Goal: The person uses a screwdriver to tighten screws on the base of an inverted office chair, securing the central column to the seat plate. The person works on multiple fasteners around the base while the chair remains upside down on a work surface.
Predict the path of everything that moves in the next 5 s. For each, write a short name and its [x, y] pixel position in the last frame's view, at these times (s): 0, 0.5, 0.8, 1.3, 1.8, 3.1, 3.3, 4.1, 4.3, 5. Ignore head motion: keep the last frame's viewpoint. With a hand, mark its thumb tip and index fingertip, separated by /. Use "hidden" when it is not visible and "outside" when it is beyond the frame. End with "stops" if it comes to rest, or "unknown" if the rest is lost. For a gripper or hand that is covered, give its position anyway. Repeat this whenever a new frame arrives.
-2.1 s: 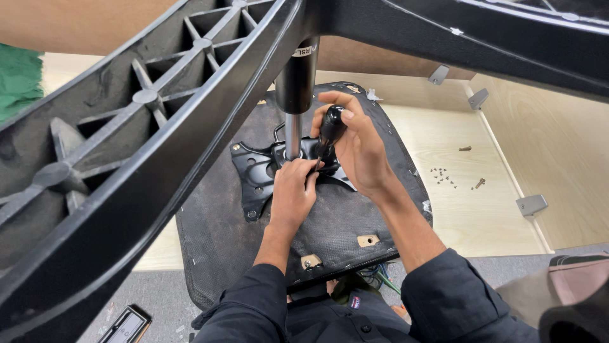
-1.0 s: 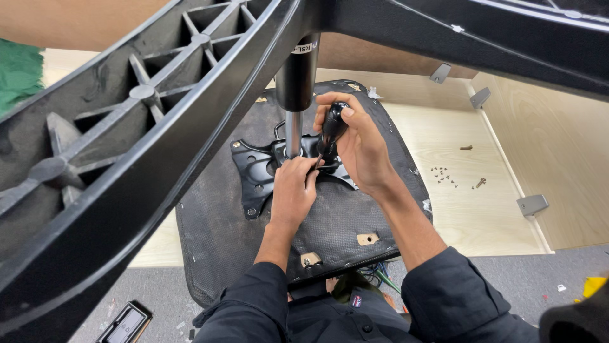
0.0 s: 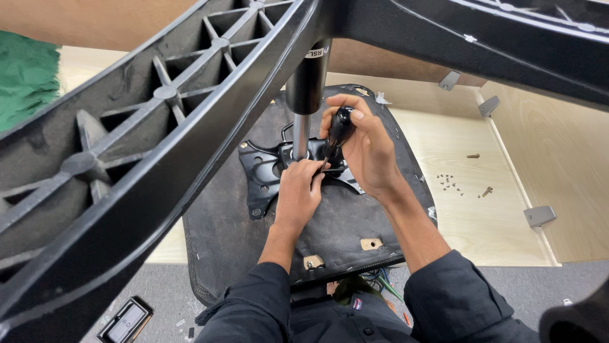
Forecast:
black-handled screwdriver: [338, 134] [339, 135] [337, 140] [335, 143] [382, 126] [430, 100] [432, 98] [397, 102] [384, 101] [376, 106]
black star-shaped chair base: [310, 13] [310, 13] [310, 13] [310, 13] [310, 13] outside outside outside stops
left hand: [322, 175]/[327, 164] [323, 175]/[327, 165] [323, 175]/[326, 165] [321, 174]/[324, 165] [347, 135]/[347, 124] [358, 136]/[344, 118] [358, 138]/[344, 119] [356, 140]/[349, 130] [352, 136]/[348, 132] [348, 134]/[345, 129]
right hand: [355, 116]/[331, 105] [356, 114]/[340, 103] [339, 125]/[338, 117] [338, 129]/[335, 119] [382, 134]/[391, 119] [492, 72]/[455, 87] [496, 67]/[459, 81] [442, 79]/[412, 71] [419, 78]/[399, 68] [396, 83]/[392, 74]

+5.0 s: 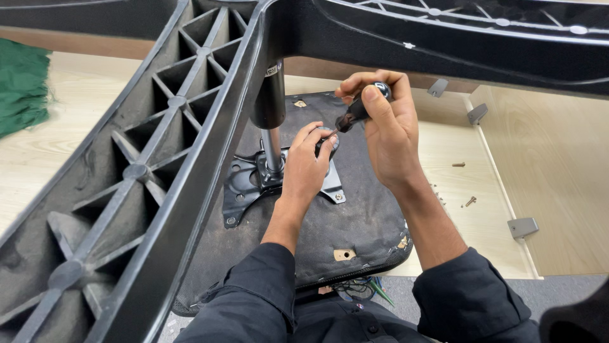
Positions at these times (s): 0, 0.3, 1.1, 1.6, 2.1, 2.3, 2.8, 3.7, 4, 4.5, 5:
right hand: [374, 90]/[370, 81] [386, 93]/[364, 74] [369, 82]/[367, 72] [364, 85]/[361, 67] [367, 85]/[366, 62] [383, 78]/[357, 75] [379, 77]/[355, 72] [377, 74]/[353, 71] [362, 79]/[360, 63] [359, 76]/[346, 82] [357, 76]/[347, 80]

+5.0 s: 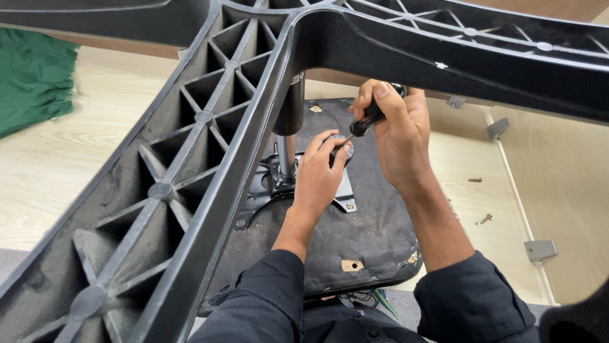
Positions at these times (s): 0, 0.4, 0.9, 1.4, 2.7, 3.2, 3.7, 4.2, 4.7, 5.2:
right hand: [379, 86]/[369, 89] [381, 92]/[362, 91] [391, 87]/[359, 83] [393, 83]/[366, 83] [389, 86]/[362, 90] [400, 78]/[369, 82] [396, 79]/[367, 83] [396, 76]/[368, 81] [396, 81]/[368, 87] [385, 82]/[359, 96]

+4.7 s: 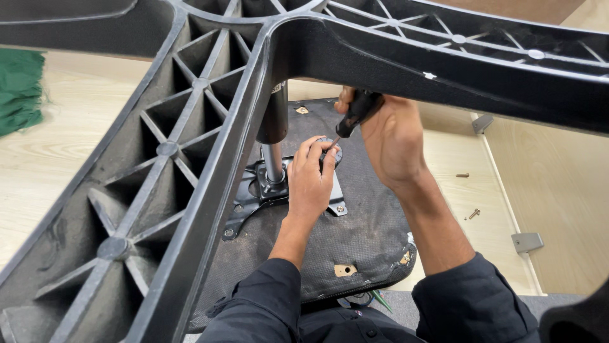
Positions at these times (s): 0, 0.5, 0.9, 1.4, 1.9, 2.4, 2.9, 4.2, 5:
right hand: [385, 86]/[357, 93] [374, 88]/[349, 102] [366, 87]/[346, 99] [367, 95]/[346, 95] [358, 96]/[340, 93] [364, 94]/[347, 90] [371, 91]/[352, 88] [388, 83]/[358, 88] [369, 91]/[348, 92]

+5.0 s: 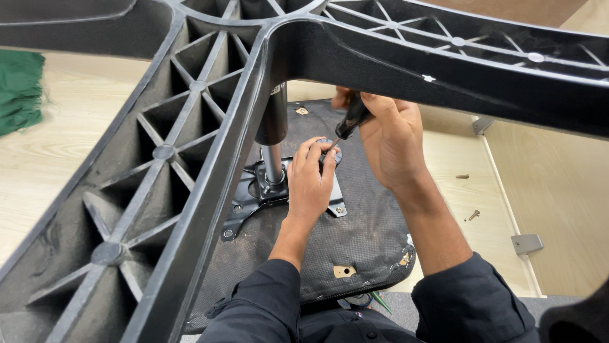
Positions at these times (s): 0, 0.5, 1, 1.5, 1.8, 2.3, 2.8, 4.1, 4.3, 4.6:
right hand: [369, 92]/[349, 92] [375, 87]/[355, 84] [372, 87]/[355, 84] [378, 82]/[354, 87] [370, 89]/[348, 105] [373, 80]/[352, 97] [365, 89]/[350, 94] [385, 85]/[356, 89] [364, 93]/[346, 91] [395, 85]/[361, 95]

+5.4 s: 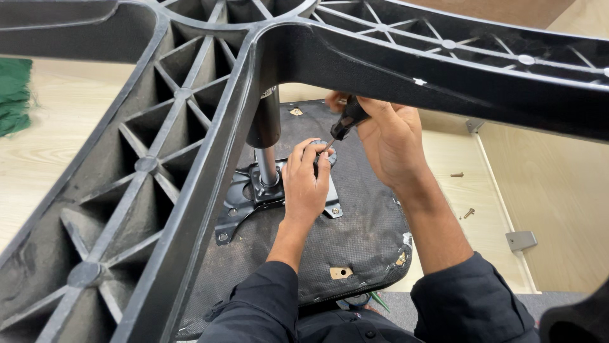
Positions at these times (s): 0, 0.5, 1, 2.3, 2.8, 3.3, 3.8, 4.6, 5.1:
right hand: [366, 93]/[346, 93] [375, 89]/[350, 90] [370, 87]/[348, 90] [369, 88]/[350, 97] [365, 88]/[347, 96] [361, 88]/[345, 93] [362, 92]/[342, 97] [381, 81]/[349, 87] [388, 83]/[355, 89]

